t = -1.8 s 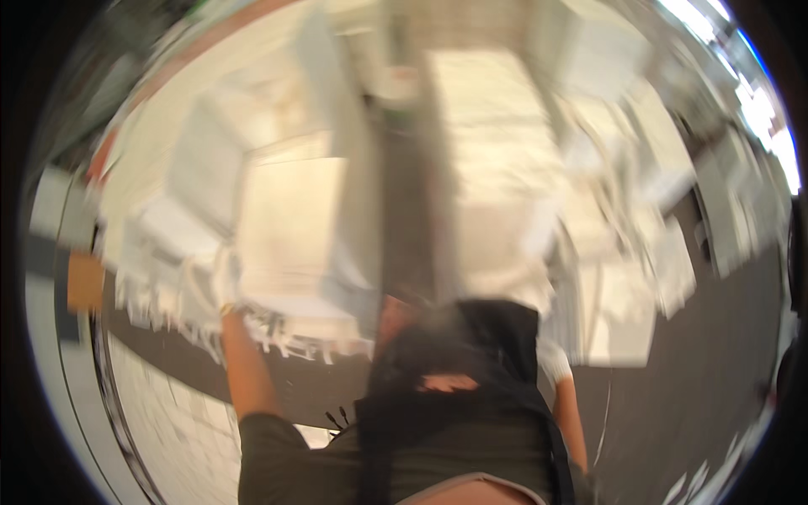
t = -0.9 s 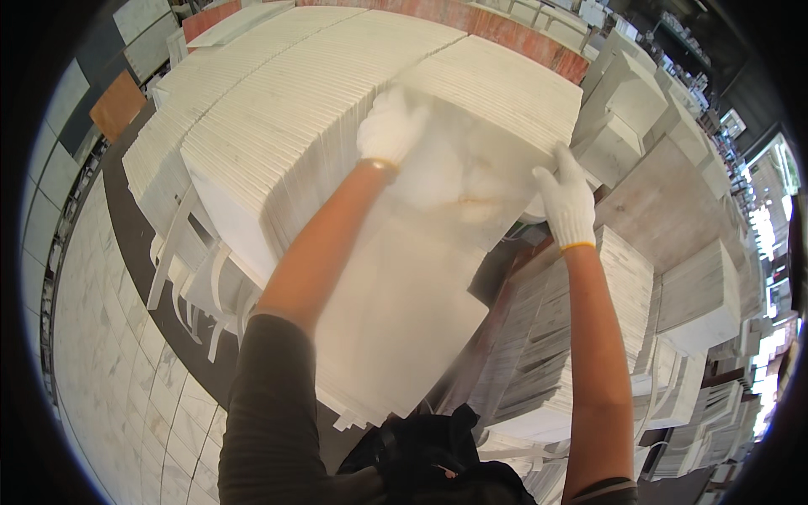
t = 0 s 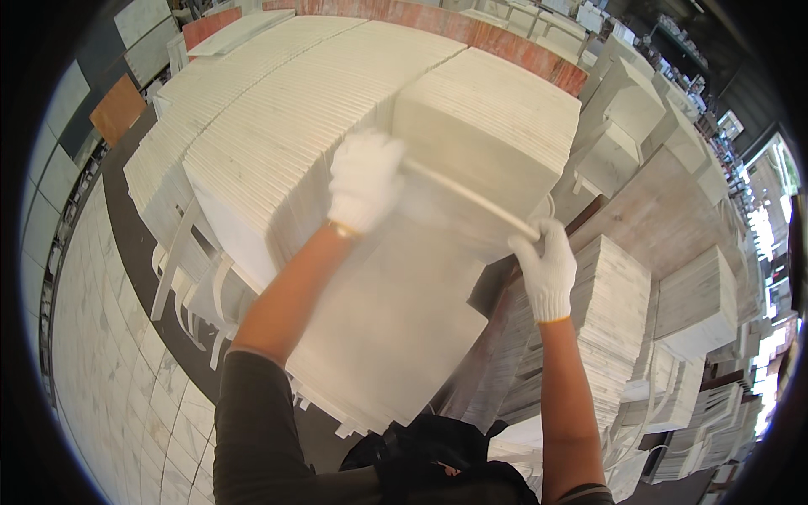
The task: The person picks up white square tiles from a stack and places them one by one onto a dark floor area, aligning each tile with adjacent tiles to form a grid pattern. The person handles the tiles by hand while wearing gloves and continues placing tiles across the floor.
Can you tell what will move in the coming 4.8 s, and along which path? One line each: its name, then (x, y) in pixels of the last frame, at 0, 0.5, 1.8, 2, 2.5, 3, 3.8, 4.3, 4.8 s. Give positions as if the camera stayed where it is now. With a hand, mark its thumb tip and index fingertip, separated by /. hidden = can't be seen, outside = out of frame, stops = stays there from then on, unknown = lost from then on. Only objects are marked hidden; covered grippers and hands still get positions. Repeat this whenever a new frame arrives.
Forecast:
white marble tile with amber streak: (442, 221) (429, 251) (472, 219) (481, 233) (481, 233) (481, 233) hidden hidden hidden
left hand: (389, 169)/(402, 153) (383, 188)/(411, 170) (468, 237)/(467, 198) (353, 412)/(345, 391) outside/(322, 497) outside (211, 479)/(216, 477) (160, 431)/(162, 431) (121, 338)/(123, 334)
right hand: (518, 241)/(534, 229) (505, 269)/(524, 246) (501, 330)/(513, 292) (485, 433)/(492, 404) (429, 481)/(427, 459) (366, 475)/(368, 458) (248, 359)/(252, 354) (198, 335)/(206, 333) (197, 323)/(202, 324)

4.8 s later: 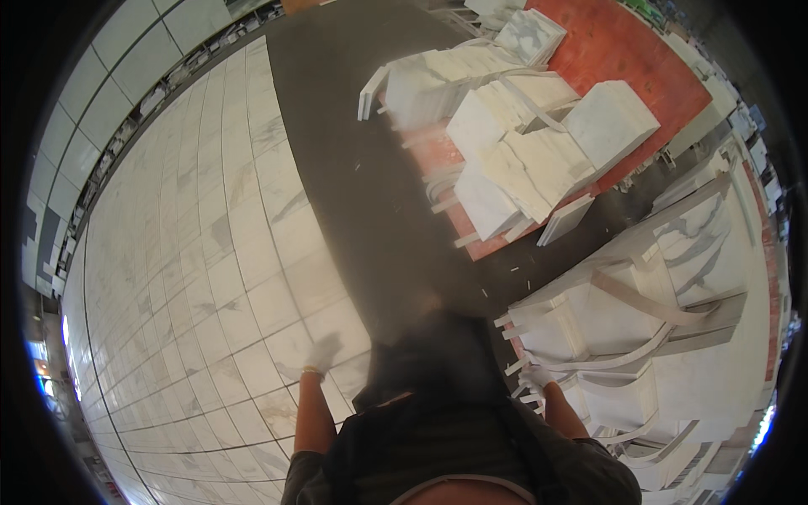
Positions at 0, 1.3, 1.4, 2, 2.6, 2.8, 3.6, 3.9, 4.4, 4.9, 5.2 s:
white marble tile with faint grey veins: hidden hidden hidden hidden hidden hidden hidden (484, 104) (474, 97) (466, 109) (466, 107)
small stack of white marble tiles: hidden (475, 98) (475, 98) (481, 107) (468, 100) (461, 111) (462, 103) (463, 104) (454, 113) (461, 119) (462, 125)
left hand: (336, 347)/(333, 335) (396, 92)/(396, 96) (403, 91)/(404, 94) (477, 90)/(469, 89) (447, 99)/(442, 100) (447, 102)/(440, 104) (446, 101)/(438, 102) (449, 93)/(442, 95) (446, 110)/(440, 112) (454, 117)/(439, 114) (457, 127)/(449, 120)
right hand: (519, 376)/(519, 375) (470, 122)/(477, 127) (472, 118)/(480, 123) (497, 135)/(510, 144) (486, 125)/(499, 127) (496, 122)/(504, 115) (470, 121)/(478, 128) (488, 117)/(500, 115) (490, 116)/(498, 109) (476, 125)/(482, 129) (480, 124)/(484, 128)

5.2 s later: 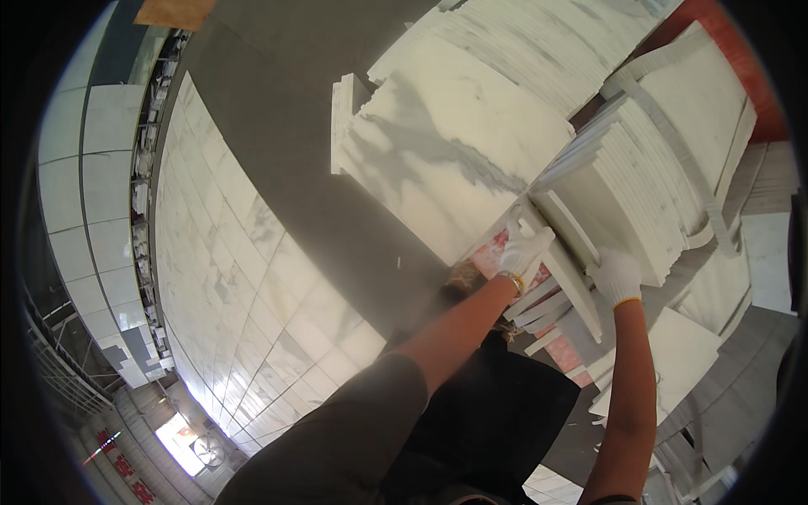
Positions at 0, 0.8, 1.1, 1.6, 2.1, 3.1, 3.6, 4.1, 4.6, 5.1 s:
white marble tile with faint grey veins: (564, 227) (678, 298) (576, 250) (454, 164) (465, 162) (469, 129) stops
small stack of white marble tiles: (559, 271) (561, 263) hidden hidden hidden (555, 254) (564, 251) (575, 238) (579, 238) (570, 241)
left hand: (548, 247)/(526, 213) (552, 229)/(538, 218) (555, 238)/(545, 227) (567, 237)/(560, 228) (566, 237)/(561, 232) (530, 213)/(522, 213) (540, 203)/(523, 198) (539, 197)/(505, 172) (553, 190)/(522, 168) (537, 189)/(511, 171)
right hand: (592, 267)/(599, 262) (725, 378)/(731, 337) (690, 321)/(690, 266) (538, 211)/(543, 183) (535, 211)/(539, 202) (636, 258)/(647, 233) (629, 248)/(636, 223) (604, 279)/(608, 270) (639, 257)/(650, 235) (628, 266)/(630, 256)

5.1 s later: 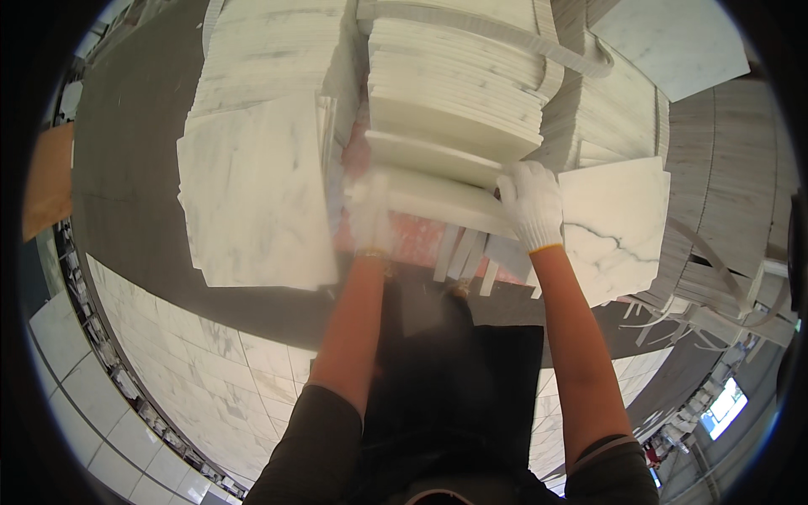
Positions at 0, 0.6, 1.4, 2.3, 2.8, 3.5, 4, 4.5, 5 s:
small stack of white marble tiles: (439, 199) (430, 188) (415, 242) (493, 414) (602, 396) (659, 397) (678, 391) (705, 375) (718, 368)
left hand: (378, 178)/(351, 176) (314, 174)/(346, 155) (317, 191)/(338, 191) (342, 325)/(382, 300) (626, 317)/(612, 315) (696, 357)/(682, 359) (706, 351)/(694, 353) (728, 345)/(717, 342) (735, 347)/(728, 348)
right hand: (514, 180)/(511, 168) (489, 228)/(515, 206) (484, 252)/(487, 244) (548, 478)/(574, 434) (601, 448)/(593, 429) (641, 426)/(633, 416) (661, 422)/(657, 415) (693, 399)/(690, 393) (709, 387)/(705, 384)

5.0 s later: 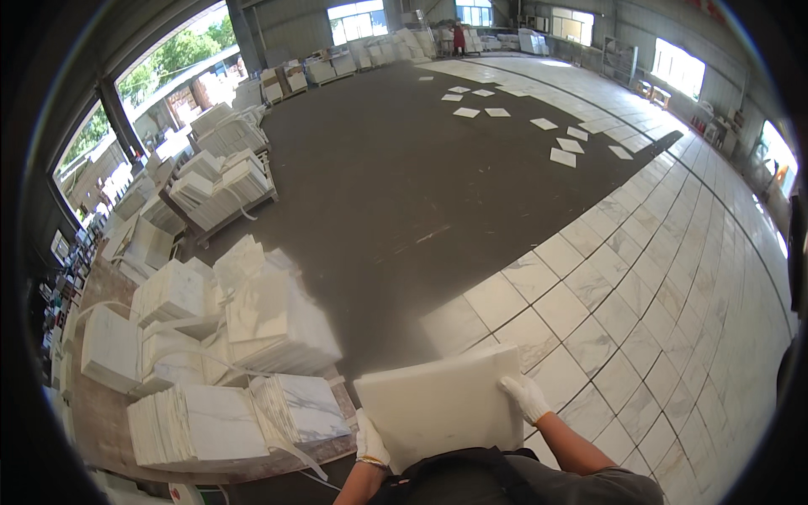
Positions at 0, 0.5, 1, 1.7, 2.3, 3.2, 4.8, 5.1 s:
small stack of white marble tiles: (442, 407) (389, 279) (398, 173) (410, 118) (416, 92) (428, 68) (435, 106) (436, 106)
left hand: (357, 407)/(378, 401) (329, 279)/(351, 288) (353, 171)/(365, 184) (384, 111)/(389, 126) (391, 92)/(398, 99) (410, 67)/(415, 73) (425, 99)/(426, 104) (426, 100)/(426, 104)
right hand: (502, 384)/(501, 376) (437, 255)/(440, 266) (433, 170)/(435, 179) (438, 116)/(440, 125) (438, 89)/(440, 97) (442, 68)/(445, 73) (444, 110)/(445, 114) (443, 109)/(446, 112)

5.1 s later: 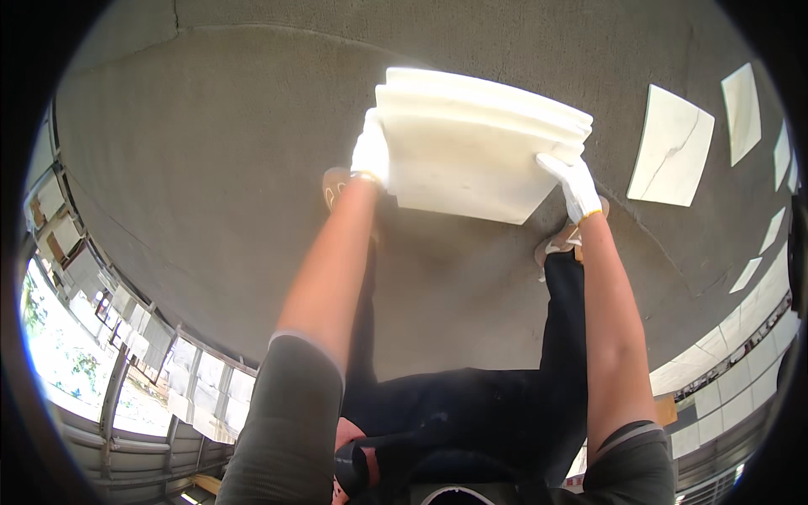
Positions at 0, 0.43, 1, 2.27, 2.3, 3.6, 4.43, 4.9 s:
white marble tile with small specks: hidden (466, 147) (473, 146) (235, 167) (234, 168) (253, 165) (232, 231) (192, 314)
white marble tile with grey corner patch: hidden hidden hidden (463, 142) (464, 141) (463, 152) (647, 256) (664, 291)
left hand: (375, 113)/(387, 115) (372, 144)/(364, 137) (387, 187)/(388, 190) (224, 240)/(218, 215) (225, 240)/(219, 217) (255, 232)/(253, 217) (215, 301)/(218, 281) (188, 347)/(184, 324)
right hand: (541, 155)/(545, 138) (527, 185)/(546, 166) (510, 217)/(522, 216) (507, 214)/(507, 210) (508, 214)/(509, 212) (484, 210)/(469, 204) (654, 289)/(654, 281) (663, 319)/(663, 304)

